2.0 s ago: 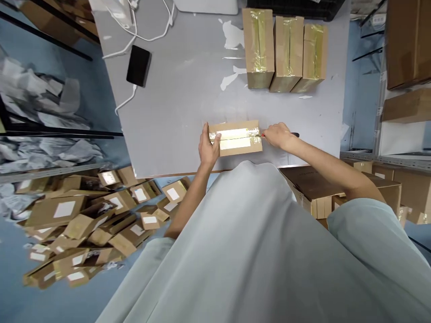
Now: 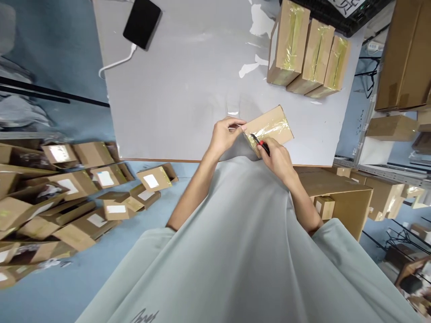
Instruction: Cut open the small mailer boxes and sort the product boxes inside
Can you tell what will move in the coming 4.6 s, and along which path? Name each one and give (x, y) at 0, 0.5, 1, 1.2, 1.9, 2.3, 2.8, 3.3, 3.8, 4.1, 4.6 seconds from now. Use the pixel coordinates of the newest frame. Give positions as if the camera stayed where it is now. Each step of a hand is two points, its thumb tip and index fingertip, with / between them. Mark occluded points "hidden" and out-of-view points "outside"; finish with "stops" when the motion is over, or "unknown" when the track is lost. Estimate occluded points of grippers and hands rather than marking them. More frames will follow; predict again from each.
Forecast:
red and black utility knife: (262, 144) (257, 145) (255, 143) (255, 145) (258, 154) (274, 152) (296, 148) (294, 139) (289, 133) (287, 129) (290, 139)
left hand: (246, 127)/(245, 124) (245, 127)/(247, 125) (248, 127)/(250, 126) (248, 127)/(250, 127) (242, 130)/(247, 128) (241, 130)/(245, 127) (272, 132)/(272, 125) (279, 149)/(283, 128) stops
right hand: (260, 145)/(258, 144) (254, 145)/(252, 141) (252, 145)/(254, 144) (254, 149)/(257, 150) (262, 158)/(259, 159) unknown

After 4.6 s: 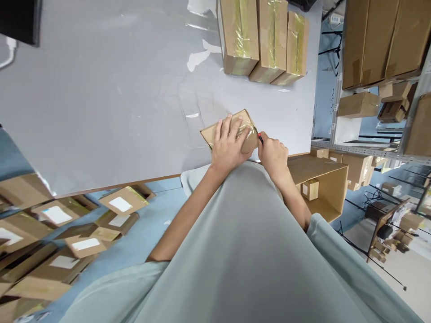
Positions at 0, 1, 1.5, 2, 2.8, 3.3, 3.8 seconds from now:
small taped cardboard mailer box: (230, 135) (230, 133) (231, 132) (212, 150) (226, 135) (224, 133) (222, 133)
red and black utility knife: (261, 139) (258, 140) (264, 144) (246, 143) (236, 137) (218, 137) (222, 138)
left hand: (253, 150)/(253, 128) (251, 151)/(249, 129) (252, 154)/(248, 130) (202, 167)/(191, 153) (209, 147)/(200, 128) (209, 147)/(203, 128) (208, 147)/(204, 129)
right hand: (261, 141)/(260, 137) (260, 144)/(258, 137) (265, 145)/(262, 137) (240, 132)/(241, 138) (235, 139)/(232, 133) (214, 140)/(215, 138) (211, 141)/(211, 138)

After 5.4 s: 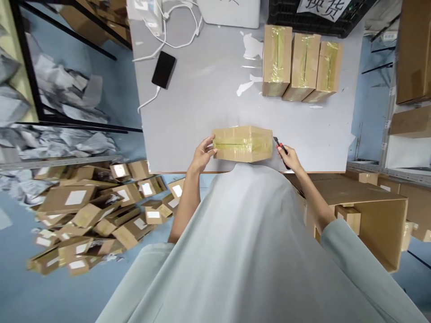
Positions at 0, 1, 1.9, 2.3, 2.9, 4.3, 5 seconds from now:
small taped cardboard mailer box: (242, 144) (252, 136) (249, 135) (249, 136) (254, 137) (247, 133) (252, 137)
red and black utility knife: (282, 151) hidden (221, 142) (226, 150) (262, 155) (265, 128) (270, 135)
left hand: (218, 150)/(214, 137) (228, 130)/(228, 126) (230, 129)/(233, 128) (230, 131)/(233, 132) (241, 130)/(241, 124) (269, 140)/(271, 128) (271, 143)/(275, 138)

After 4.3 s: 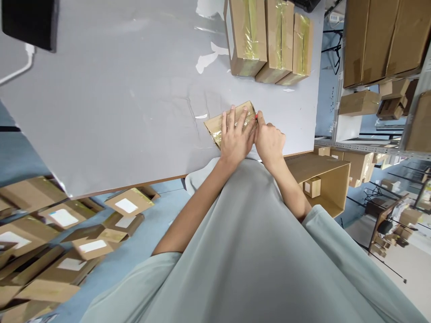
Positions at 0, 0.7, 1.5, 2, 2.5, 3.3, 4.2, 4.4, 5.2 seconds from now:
small taped cardboard mailer box: (230, 126) (235, 131) (244, 133) (214, 141) (205, 144) (207, 134) (199, 133) (189, 135) (180, 140)
red and black utility knife: (257, 120) (263, 125) (272, 133) (248, 133) (260, 135) (267, 136) stops
flat pink product box: hidden hidden hidden (250, 127) (253, 125) (253, 125) (253, 125) (253, 125) (276, 125)
left hand: (258, 131)/(257, 118) (259, 134)/(260, 128) (249, 138)/(244, 121) (178, 157)/(169, 139) (183, 150)/(170, 145) (187, 155)/(180, 156) (180, 158)/(177, 131) (170, 156)/(166, 137) (244, 142)/(244, 131)
right hand: (254, 127)/(261, 108) (264, 133)/(264, 129) (274, 135)/(272, 132) (245, 126)/(242, 129) (261, 134)/(260, 132) (224, 125)/(224, 100) unknown

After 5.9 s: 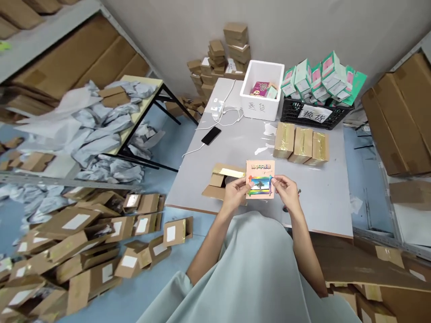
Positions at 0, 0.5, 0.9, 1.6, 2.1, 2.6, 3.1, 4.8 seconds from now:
flat pink product box: (260, 179) (237, 174) (226, 176) (221, 175) (228, 179) (231, 183) (235, 185) (260, 87)
left hand: (257, 185)/(254, 181) (228, 182)/(231, 176) (200, 182)/(205, 173) (178, 196)/(186, 192) (177, 183)/(184, 179) (175, 182)/(177, 179) (174, 179)/(186, 180) (206, 180)/(216, 183)
right hand: (272, 178)/(272, 179) (238, 181)/(240, 178) (212, 177)/(220, 173) (173, 187)/(190, 183) (190, 187)/(197, 183) (198, 185)/(207, 175) (193, 184)/(202, 187) (246, 188)/(246, 190)

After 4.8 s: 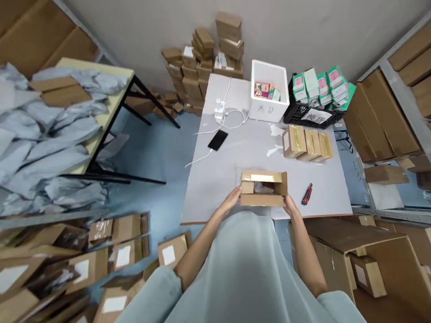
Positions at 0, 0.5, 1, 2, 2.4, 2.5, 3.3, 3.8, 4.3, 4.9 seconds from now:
small taped cardboard mailer box: (263, 188) (207, 205) outside hidden hidden hidden hidden hidden hidden hidden
small taped cardboard mailer box: (325, 146) (325, 146) (325, 146) (325, 146) (325, 146) (325, 146) (321, 148) (327, 177) (275, 190) (270, 185)
left hand: (243, 187)/(244, 188) (180, 219)/(187, 215) outside (270, 183)/(265, 183) (302, 178)/(295, 178) (312, 176)/(305, 175) (317, 178)/(309, 178) (300, 179)/(293, 178) unknown
right hand: (280, 188)/(274, 190) (228, 191)/(226, 188) (98, 273)/(101, 270) (296, 207)/(295, 206) (308, 181)/(309, 179) (314, 171)/(315, 169) (316, 156)/(321, 153) (328, 185)/(331, 181) (287, 188)/(284, 179) (283, 191)/(278, 185)

